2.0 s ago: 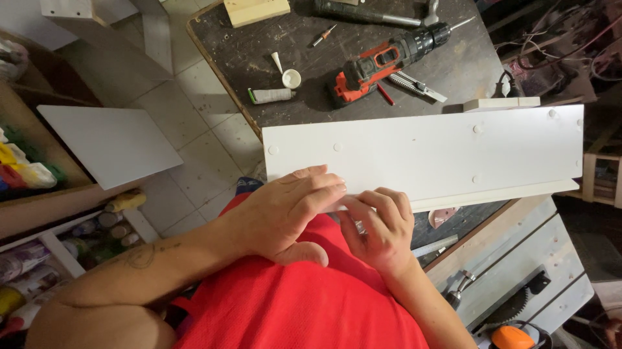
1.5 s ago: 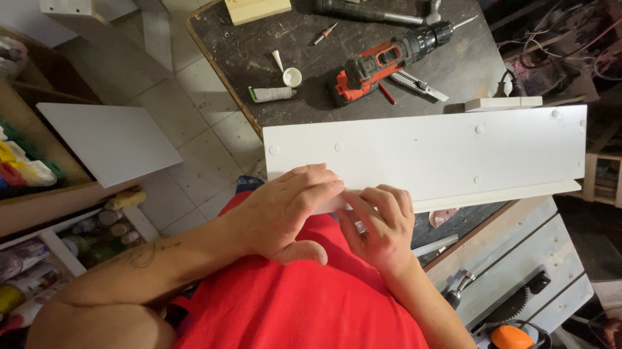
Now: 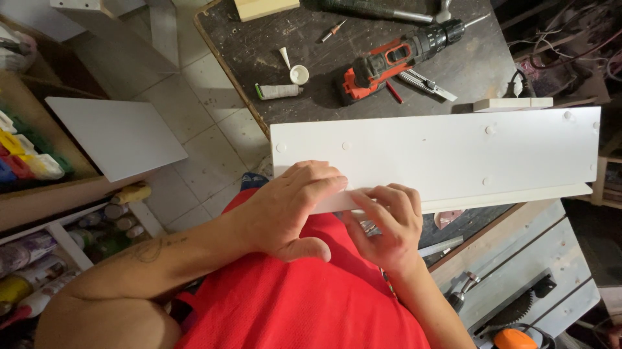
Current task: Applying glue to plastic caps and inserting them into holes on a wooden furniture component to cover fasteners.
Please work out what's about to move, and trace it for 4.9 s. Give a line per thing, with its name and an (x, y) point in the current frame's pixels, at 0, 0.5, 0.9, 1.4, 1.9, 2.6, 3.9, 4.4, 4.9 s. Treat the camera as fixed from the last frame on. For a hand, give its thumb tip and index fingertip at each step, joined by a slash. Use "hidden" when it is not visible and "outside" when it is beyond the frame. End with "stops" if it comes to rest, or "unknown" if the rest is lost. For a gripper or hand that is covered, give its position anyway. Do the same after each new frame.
small white plastic cap: hidden (282, 198) (282, 198) (282, 198) (282, 198) (282, 198) (273, 209) (270, 232) (320, 255)
left hand: (326, 268)/(346, 185) (252, 237)/(288, 150) (219, 205)/(229, 127) (282, 192)/(248, 134) (280, 192)/(256, 142) (243, 191)/(216, 144) (191, 193)/(190, 149) (259, 234)/(246, 210) (312, 262)/(299, 249)
right hand: (342, 213)/(352, 195) (343, 213)/(356, 196) (349, 220)/(371, 203) (374, 230)/(392, 218) (374, 227)/(393, 217) (362, 243)/(377, 225) (277, 198)/(281, 226) (287, 234)/(318, 246) (320, 246)/(337, 236)

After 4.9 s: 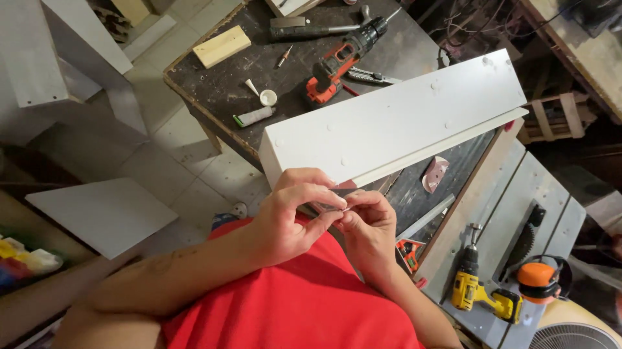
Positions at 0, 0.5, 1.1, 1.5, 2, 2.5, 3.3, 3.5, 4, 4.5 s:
small white plastic cap: (346, 208) (373, 210) (383, 207) (377, 203) (377, 201) (377, 200) (375, 199) (377, 198) (371, 197) hidden
left hand: (343, 209)/(332, 193) (372, 212)/(357, 182) (376, 217)/(371, 189) (367, 215)/(372, 193) (365, 214)/(387, 209) (368, 230)/(380, 201) (362, 223)/(385, 202) (360, 223)/(374, 189) (325, 206)/(321, 162) (229, 195)/(207, 161)
right hand: (341, 214)/(352, 203) (360, 220)/(366, 207) (371, 215)/(377, 200) (364, 211)/(373, 200) (367, 201)/(372, 199) (377, 203)/(379, 199) (374, 205)/(377, 200) (374, 199)/(377, 196) (372, 199)/(370, 197) (294, 190)/(295, 186)

